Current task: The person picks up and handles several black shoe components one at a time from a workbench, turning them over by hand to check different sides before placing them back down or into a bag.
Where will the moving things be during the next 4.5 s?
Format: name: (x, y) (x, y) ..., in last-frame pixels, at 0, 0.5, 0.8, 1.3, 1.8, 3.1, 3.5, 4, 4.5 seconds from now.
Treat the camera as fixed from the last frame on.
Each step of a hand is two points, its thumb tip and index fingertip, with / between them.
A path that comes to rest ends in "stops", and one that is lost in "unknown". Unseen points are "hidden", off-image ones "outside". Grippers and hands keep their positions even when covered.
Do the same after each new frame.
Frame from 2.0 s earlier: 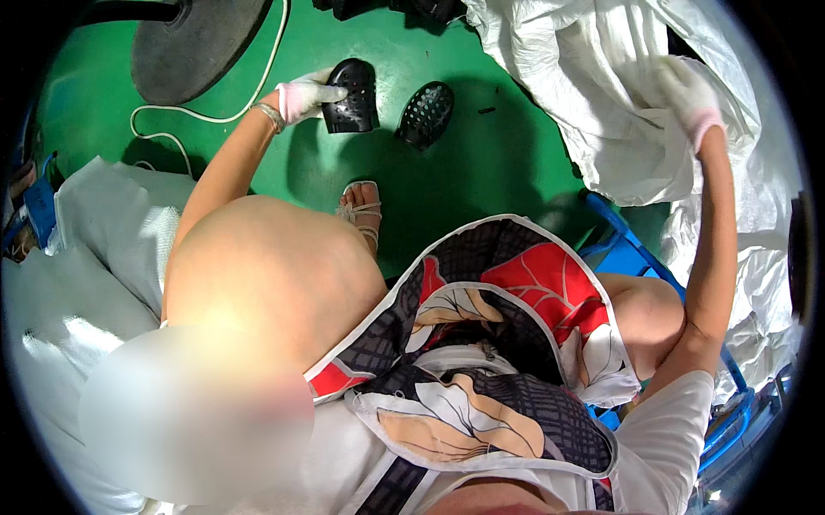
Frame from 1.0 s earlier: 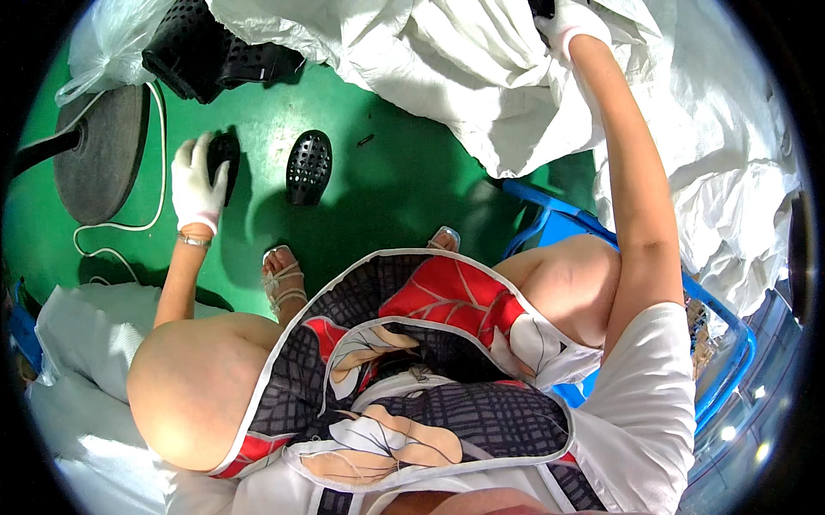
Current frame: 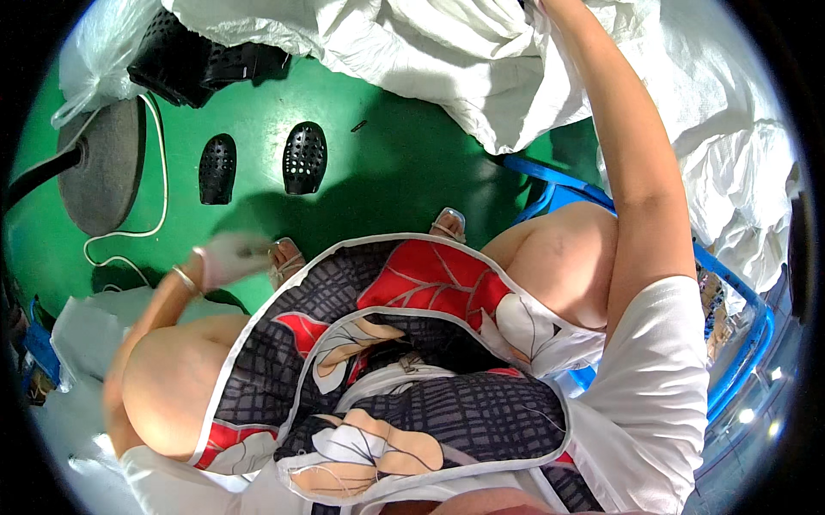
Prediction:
black perforated shoe upper: hidden hidden hidden outside outside (306, 139) (296, 146) stops
left hand: (271, 266)/(274, 251) (441, 230)/(437, 221) (437, 255)/(436, 243) (447, 263)/(447, 259) (438, 115)/(437, 96) (316, 162)/(282, 135) (299, 155)/(265, 129) (301, 186)/(310, 137) (292, 169)/(280, 119)
right hand: outside outside outside outside outside (405, 93)/(423, 93) outside outside outside

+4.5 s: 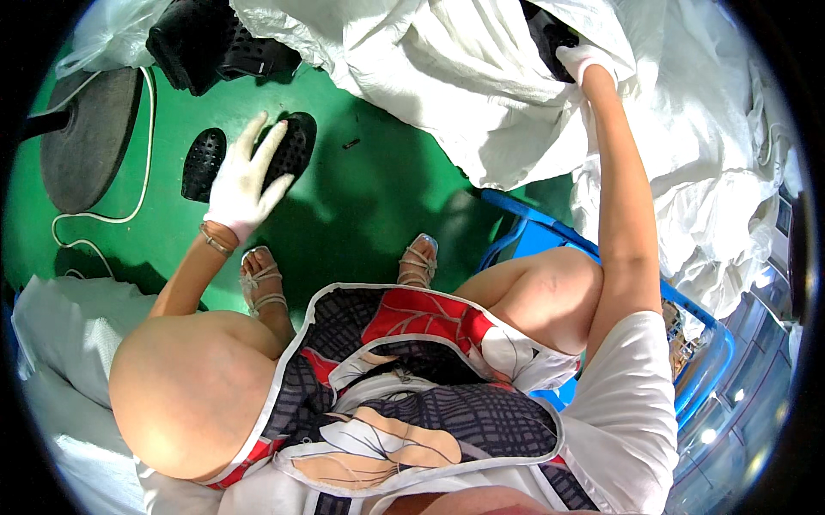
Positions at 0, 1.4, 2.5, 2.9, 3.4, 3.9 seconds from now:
black perforated shoe upper: (557, 46) (282, 150) stops
black perforated shoe upper: hidden hidden hidden hidden (579, 51) (293, 81)
left hand: (283, 178)/(282, 124) (293, 166)/(266, 146) (254, 154)/(228, 121) (251, 167)/(234, 132) (244, 153)/(246, 120) (279, 112)/(318, 71)
right hand: (557, 49)/(572, 48) (490, 25)/(486, 18) (519, 4)/(532, 14) (525, 13)/(538, 4) (582, 34)/(592, 20) (403, 112)/(382, 111)

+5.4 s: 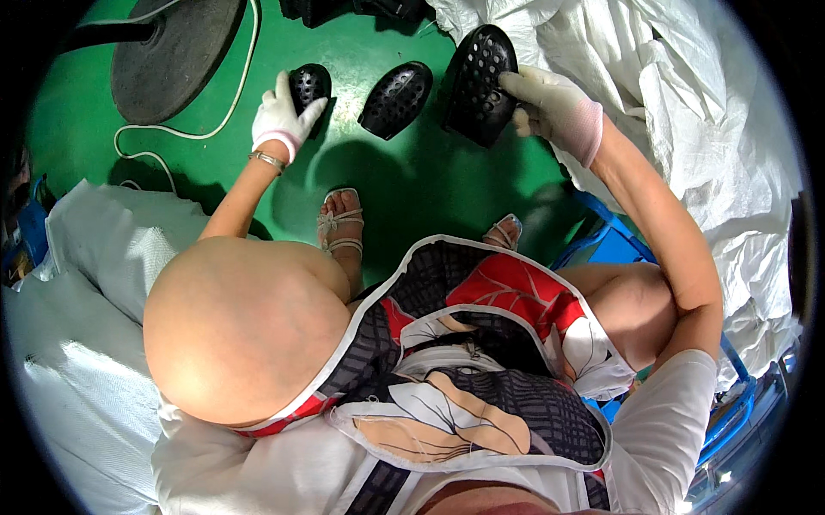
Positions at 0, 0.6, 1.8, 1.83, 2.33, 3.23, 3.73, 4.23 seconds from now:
black perforated shoe upper: (481, 85) (455, 161) (321, 94) stops
black perforated shoe upper: hidden hidden hidden hidden hidden (674, 46) (559, 117) (400, 89)
left hand: (327, 107)/(286, 73) (431, 173)/(464, 96) (289, 90)/(268, 73) (288, 90)/(268, 73) (299, 100)/(281, 79) (288, 77)/(277, 53) (407, 110)/(412, 35) (397, 117)/(370, 63)
right hand: (502, 80)/(499, 93) (456, 123)/(430, 107) (664, 55)/(660, 60) (664, 53)/(661, 58) (662, 22)/(662, 17) (679, 53)/(680, 46) (613, 133)/(604, 120) (495, 95)/(492, 88)

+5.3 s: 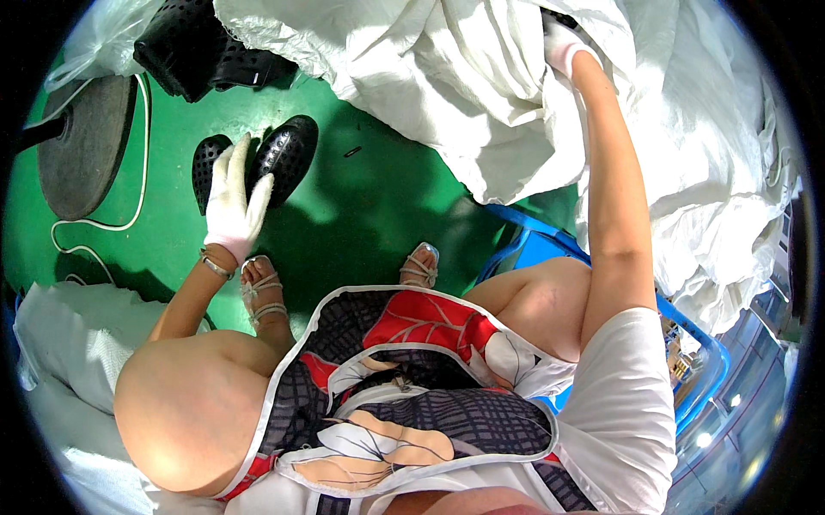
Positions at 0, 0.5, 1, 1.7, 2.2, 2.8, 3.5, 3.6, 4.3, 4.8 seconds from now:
black perforated shoe upper: hidden (565, 37) (476, 79) (215, 181) stops
black perforated shoe upper: hidden hidden hidden hidden hidden hidden (559, 1) outside (288, 134) (308, 182)
black perforated shoe upper: hidden hidden hidden hidden hidden hidden (582, 35) (612, 39) (369, 216) (382, 206)
large white woven sack: (451, 77) (451, 77) (451, 77) (451, 77) (455, 74) (431, 26) (467, 33) stops
left hand: (268, 178)/(245, 137) (260, 171)/(243, 130) (279, 145)/(277, 63) (210, 159)/(212, 145) (206, 161)/(193, 142) (200, 175)/(192, 152) (201, 154)/(194, 129) (199, 141)/(189, 113) (214, 135)/(256, 80) (303, 207)/(291, 167)
right hand: (517, 30)/(525, 11) (555, 31)/(563, 45) (500, 60)/(476, 45) (380, 134)/(388, 136) (554, 6)/(561, 11) outside (603, 9)/(605, 0) (628, 24)/(624, 11) (352, 162)/(333, 153) (370, 165)/(359, 154)

